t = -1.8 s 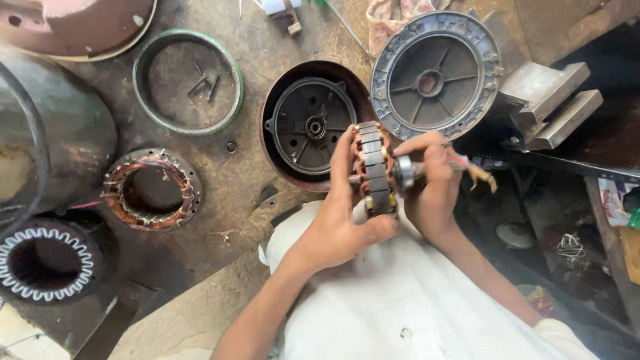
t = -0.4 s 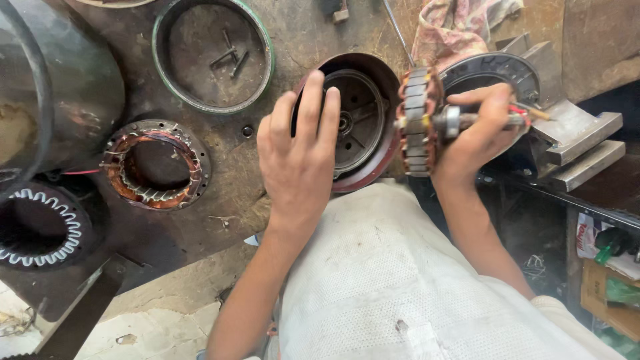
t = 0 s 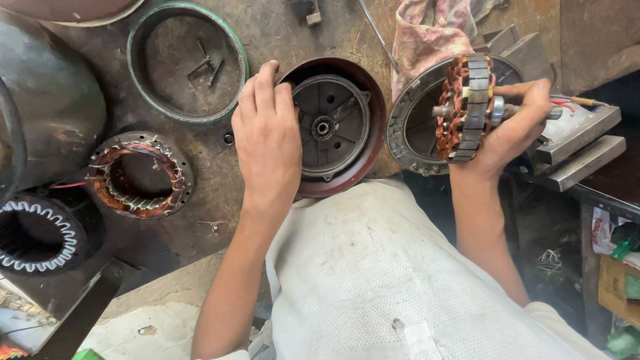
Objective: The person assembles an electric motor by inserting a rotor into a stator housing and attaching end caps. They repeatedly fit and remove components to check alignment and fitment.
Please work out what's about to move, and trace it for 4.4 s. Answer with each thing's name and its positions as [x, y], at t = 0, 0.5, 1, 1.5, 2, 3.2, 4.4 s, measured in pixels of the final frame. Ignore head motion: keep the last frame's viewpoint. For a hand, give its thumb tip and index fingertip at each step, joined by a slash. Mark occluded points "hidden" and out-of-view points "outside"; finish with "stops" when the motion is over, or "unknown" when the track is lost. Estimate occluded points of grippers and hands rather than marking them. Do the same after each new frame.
copper-wound motor core with shaft and wires: [468, 110] [459, 98] [449, 57] [426, 115] [445, 103] [458, 110] [440, 116]
small grey end cap with lugs: [323, 127] [351, 129] [332, 135] [357, 122] [388, 126] [385, 166] [366, 170]
left hand: [286, 106]/[284, 84] [342, 144]/[327, 111] [306, 147]/[303, 124] [376, 211]/[333, 129] [409, 217]/[363, 136] [429, 256]/[323, 114] [413, 234]/[303, 115]
right hand: [539, 93]/[499, 106] [533, 74]/[490, 83] [531, 28]/[486, 37] [487, 74]/[470, 88] [470, 81]/[478, 83] [467, 72]/[449, 104] [418, 130]/[399, 124]

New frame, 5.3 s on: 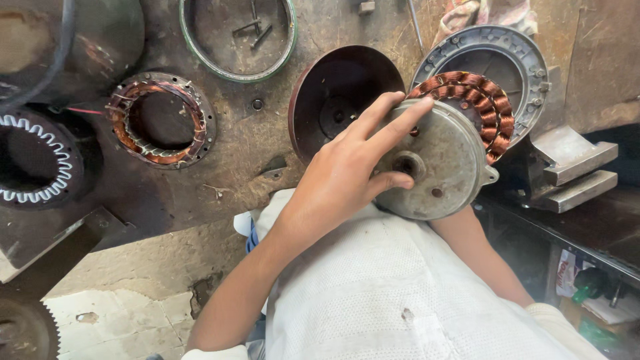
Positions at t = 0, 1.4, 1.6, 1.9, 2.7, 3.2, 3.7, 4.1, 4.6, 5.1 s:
copper-wound motor core with shaft and wires: [468, 115] [456, 117] [450, 121] [471, 140] [400, 145] [401, 145] [385, 149] [380, 154] [381, 152] [389, 145]
small grey end cap with lugs: [428, 160] [419, 160] [399, 157] [284, 141] [361, 162] [373, 151] [361, 153] [355, 154] [357, 153] [366, 147]
left hand: [409, 188]/[428, 98] [434, 237]/[391, 95] [404, 232]/[369, 95] [222, 193]/[292, 98] [336, 204]/[349, 111] [375, 221]/[351, 88] [381, 224]/[342, 87] [370, 222]/[349, 85] [374, 213]/[349, 87] [387, 206]/[348, 83]
right hand: [426, 143]/[419, 113] [437, 135]/[411, 114] [445, 123]/[421, 112] [499, 107]/[471, 107] [477, 99]/[444, 117] [475, 103]/[443, 120] [458, 108]/[433, 119] [453, 113]/[428, 125] [453, 111]/[423, 124] [463, 102]/[431, 118]

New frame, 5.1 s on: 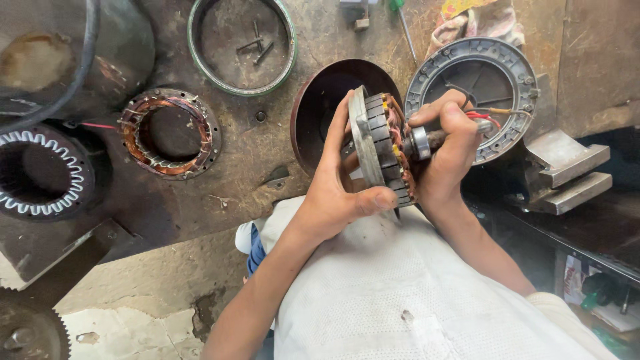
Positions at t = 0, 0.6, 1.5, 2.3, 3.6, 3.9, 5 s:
copper-wound motor core with shaft and wires: [388, 151] [411, 144] [400, 144] [393, 149] [387, 153] [388, 153] [429, 173]
small grey end cap with lugs: [366, 152] [362, 153] [369, 156] [371, 158] [365, 158] [362, 155] [355, 120]
left hand: [388, 206]/[347, 94] [341, 180]/[353, 110] [363, 178]/[368, 100] [371, 180]/[360, 98] [376, 193]/[356, 97] [372, 194]/[353, 102] [377, 173]/[356, 107]
right hand: [457, 108]/[427, 124] [474, 105]/[450, 117] [464, 99]/[439, 116] [459, 107]/[433, 124] [454, 112]/[429, 129] [458, 117]/[432, 132] [473, 145]/[448, 156]

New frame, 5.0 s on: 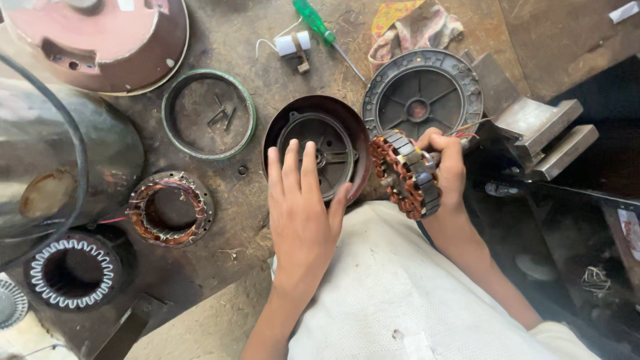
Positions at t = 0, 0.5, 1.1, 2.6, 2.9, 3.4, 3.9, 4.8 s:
copper-wound motor core with shaft and wires: [406, 174] [323, 207] [319, 201] [289, 191] [297, 186] [324, 171] [323, 169] [303, 172]
large maroon and grey ribbed motor cover: [422, 105] [422, 105] [422, 105] [416, 113] [415, 113] [413, 128] [404, 102] [397, 117]
left hand: [351, 190]/[308, 141] [319, 255]/[334, 180] [324, 239]/[320, 161] [297, 234]/[275, 167] [319, 222]/[268, 145] [362, 208]/[289, 125] [374, 211]/[276, 120] [324, 208]/[277, 128]
right hand: [437, 137]/[417, 154] [376, 210]/[360, 190] [379, 199]/[381, 175] [438, 150]/[438, 132] [438, 134]/[436, 120] [442, 146]/[463, 125] [442, 146]/[452, 110] [444, 137]/[443, 102]

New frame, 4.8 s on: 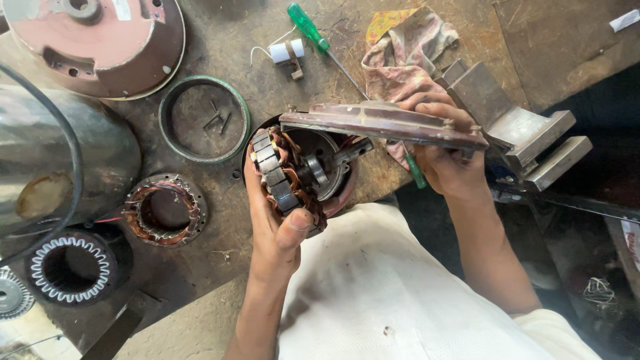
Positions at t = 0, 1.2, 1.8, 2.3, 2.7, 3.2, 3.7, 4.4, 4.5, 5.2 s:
copper-wound motor core with shaft and wires: [286, 180] [302, 179] [335, 183] [335, 189] [324, 190] [308, 188] [300, 185] [325, 206] [325, 207] [310, 205]
large maroon and grey ribbed motor cover: [384, 126] [395, 84] [388, 76] [380, 81] [388, 100] [394, 122] [373, 100] [347, 116] [348, 117] [341, 140]
left hand: [301, 218]/[266, 135] [365, 208]/[246, 148] [400, 215]/[265, 158] [400, 224]/[268, 159] [392, 225]/[257, 157] [378, 227]/[247, 148] [370, 211]/[237, 158] [370, 231]/[302, 196] [365, 235]/[310, 201] [369, 232]/[249, 173]
right hand: [428, 148]/[427, 113] [420, 137]/[433, 103] [413, 135]/[433, 101] [414, 123]/[430, 83] [432, 118]/[439, 82] [429, 141]/[441, 101] [409, 140]/[416, 101] [391, 155]/[397, 111] [392, 155]/[397, 111] [386, 183]/[398, 138]

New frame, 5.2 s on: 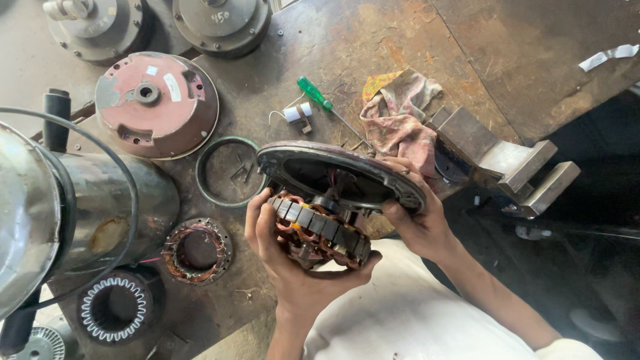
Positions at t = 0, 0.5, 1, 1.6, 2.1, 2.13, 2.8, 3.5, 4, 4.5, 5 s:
copper-wound motor core with shaft and wires: [318, 232] [297, 237] [294, 235] [292, 232] [304, 215] [302, 215] [315, 217] [319, 220] [333, 219] [332, 233] [317, 244]
large maroon and grey ribbed motor cover: [342, 178] [326, 202] [285, 225] [313, 219] [339, 201] [339, 202] [341, 201] [340, 211] [348, 209] [349, 225] [343, 228]
left hand: [373, 257]/[268, 206] [351, 273]/[250, 201] [297, 264]/[262, 216] [339, 264]/[262, 198] [349, 242]/[270, 175] [346, 242]/[272, 176] [364, 246]/[270, 183] [370, 250]/[277, 188] [375, 260]/[288, 180] [370, 275]/[305, 186] [364, 273]/[299, 189]
right hand: [385, 213]/[390, 174] [362, 258]/[372, 202] [356, 235]/[355, 172] [375, 284]/[324, 177] [380, 230]/[329, 202] [367, 235]/[327, 207] [369, 239]/[327, 211] [392, 232]/[333, 208] [380, 218]/[343, 208] [395, 267]/[347, 185] [389, 269]/[356, 197]

